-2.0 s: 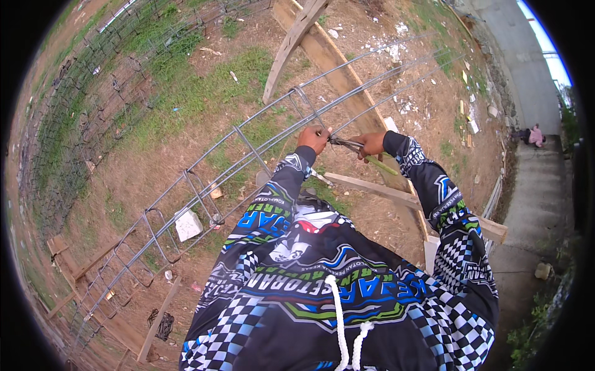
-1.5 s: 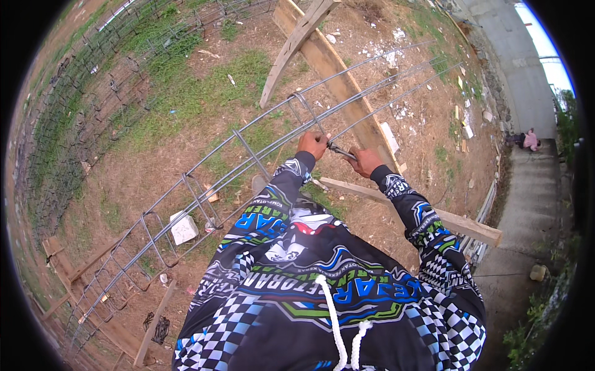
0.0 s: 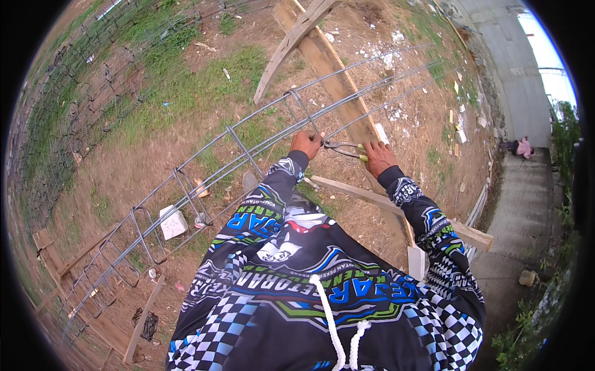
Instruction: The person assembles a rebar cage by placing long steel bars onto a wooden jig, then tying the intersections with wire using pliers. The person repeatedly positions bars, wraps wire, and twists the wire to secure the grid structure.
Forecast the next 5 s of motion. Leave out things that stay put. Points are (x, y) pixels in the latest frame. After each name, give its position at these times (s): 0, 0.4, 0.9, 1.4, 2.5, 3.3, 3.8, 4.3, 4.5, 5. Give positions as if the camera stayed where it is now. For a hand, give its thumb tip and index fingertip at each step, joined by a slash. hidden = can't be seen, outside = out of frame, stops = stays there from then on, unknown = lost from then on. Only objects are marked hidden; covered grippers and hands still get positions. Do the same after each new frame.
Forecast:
pliers with yellow-green handles: (346, 149) (346, 149) (343, 157) (346, 147) (345, 155) (346, 154) (339, 159) (338, 171) (350, 161) (373, 172)
left hand: (323, 135)/(318, 143) (322, 135)/(315, 142) (321, 134)/(314, 143) (320, 135)/(314, 141) (316, 133)/(310, 143) (316, 133)/(309, 143) (317, 134)/(310, 140) (317, 132)/(309, 135) (341, 147)/(332, 138) (347, 148)/(348, 151)
right hand: (367, 158)/(367, 147) (363, 157)/(370, 153) (362, 176)/(359, 153) (370, 161)/(366, 141) (353, 172)/(362, 154) (355, 169)/(362, 151) (346, 183)/(352, 166) (338, 177)/(333, 177) (343, 175)/(341, 163) (361, 183)/(365, 167)

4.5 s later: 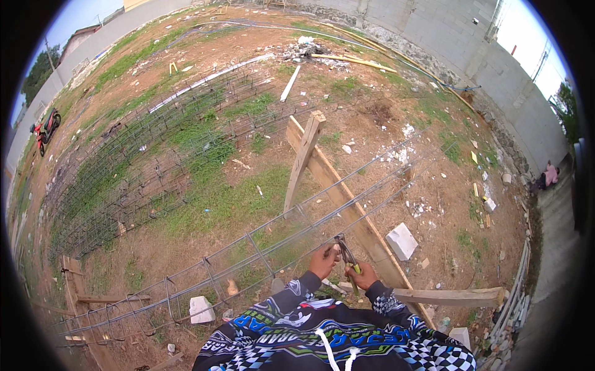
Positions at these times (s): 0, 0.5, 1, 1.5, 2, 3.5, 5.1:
pliers with yellow-green handles: (349, 258) (368, 263) (394, 272) stops
thin tie wire: hidden hidden (327, 269) (335, 277) (315, 282) (288, 258) (272, 278)
left hand: (336, 246)/(331, 240) (336, 245)/(340, 249) (323, 273)/(325, 271) (324, 286)/(331, 284) (318, 297)/(314, 301) (272, 259)/(279, 263) (265, 275)/(265, 273)
right hand: (347, 272)/(345, 262) (363, 276)/(366, 262) (385, 269)/(379, 268) (356, 287)/(354, 286) (330, 287)/(332, 286) (295, 268)/(294, 270) (273, 285)/(272, 287)

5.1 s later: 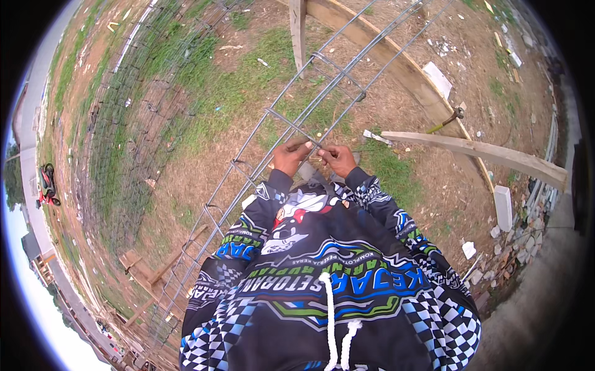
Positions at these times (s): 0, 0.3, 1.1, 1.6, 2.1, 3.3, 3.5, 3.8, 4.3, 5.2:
thin tie wire: (316, 146) (321, 144) (319, 140) (326, 127) (325, 123) (323, 127) (323, 126) (334, 128) (330, 142) (317, 130)
left hand: (308, 145)/(307, 142) (319, 152)/(315, 141) (315, 130)/(317, 141) (320, 133)/(317, 144) (322, 133)/(319, 142) (321, 135)/(322, 141) (325, 134)/(326, 142) (326, 131)/(328, 138) (326, 134)/(325, 143) (326, 134)/(323, 141)
right hand: (320, 153)/(319, 156) (320, 148)/(320, 153) (323, 145)/(319, 150) (326, 143)/(326, 149) (325, 144)/(329, 141) (325, 125)/(327, 119) (327, 129)/(333, 122) (340, 122)/(343, 115) (335, 155)/(341, 154) (326, 153)/(334, 150)

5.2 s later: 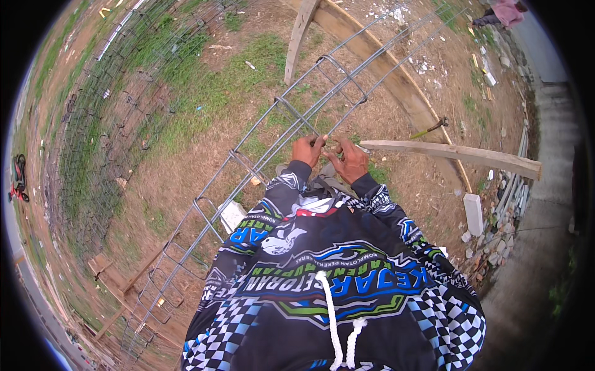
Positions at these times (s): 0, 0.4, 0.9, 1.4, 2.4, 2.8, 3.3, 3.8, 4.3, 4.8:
pliers with yellow-green handles: (430, 129) (430, 129) (430, 129) (430, 129) (416, 123) (350, 142) (348, 144) (352, 158) (345, 154) (355, 158)
right hand: (327, 154)/(335, 151) (329, 135)/(334, 142) (332, 146)/(330, 137) (380, 118)/(389, 120) (416, 119)/(410, 111) (366, 151)/(348, 142) (357, 148)/(356, 139) (354, 173)/(353, 156) (350, 165)/(352, 157) (353, 164)/(359, 169)

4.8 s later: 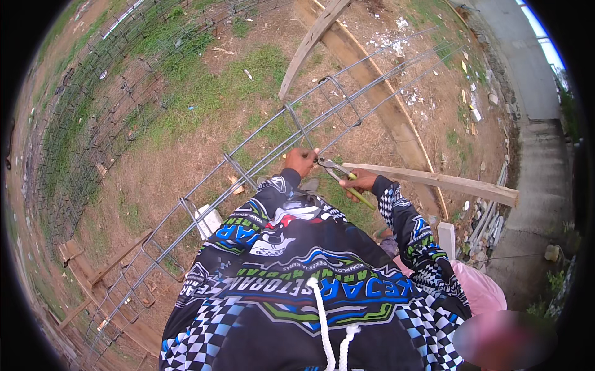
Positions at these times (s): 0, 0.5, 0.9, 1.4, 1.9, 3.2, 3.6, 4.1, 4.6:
pliers with yellow-green handles: (340, 176) (333, 164) (333, 173) (335, 160) (335, 145) (330, 145) (355, 175) (401, 176) (427, 153)
left hand: (316, 151)/(309, 162) (307, 148)/(302, 161) (308, 150)/(302, 161) (317, 142)/(311, 153) (313, 134)/(307, 142) (305, 149)/(295, 154) (285, 181)/(280, 178) (278, 228)/(276, 228) (265, 235)/(265, 236)
right hand: (339, 182)/(344, 187) (342, 175)/(344, 160) (332, 169)/(333, 185) (344, 165)/(345, 162) (342, 158)/(340, 143) (309, 172)/(303, 162) (364, 177)/(340, 172) (396, 185)/(393, 183) (426, 147)/(419, 149)

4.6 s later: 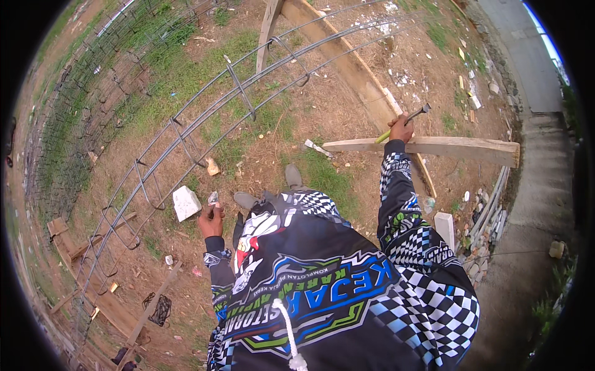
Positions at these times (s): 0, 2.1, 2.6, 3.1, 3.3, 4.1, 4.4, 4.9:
pliers with yellow-green handles: (405, 121) outside hidden hidden hidden hidden hidden hidden
left hand: (218, 204)/(220, 207) (225, 316)/(230, 306) (231, 282)/(237, 277) (218, 317)/(198, 332) outside unknown

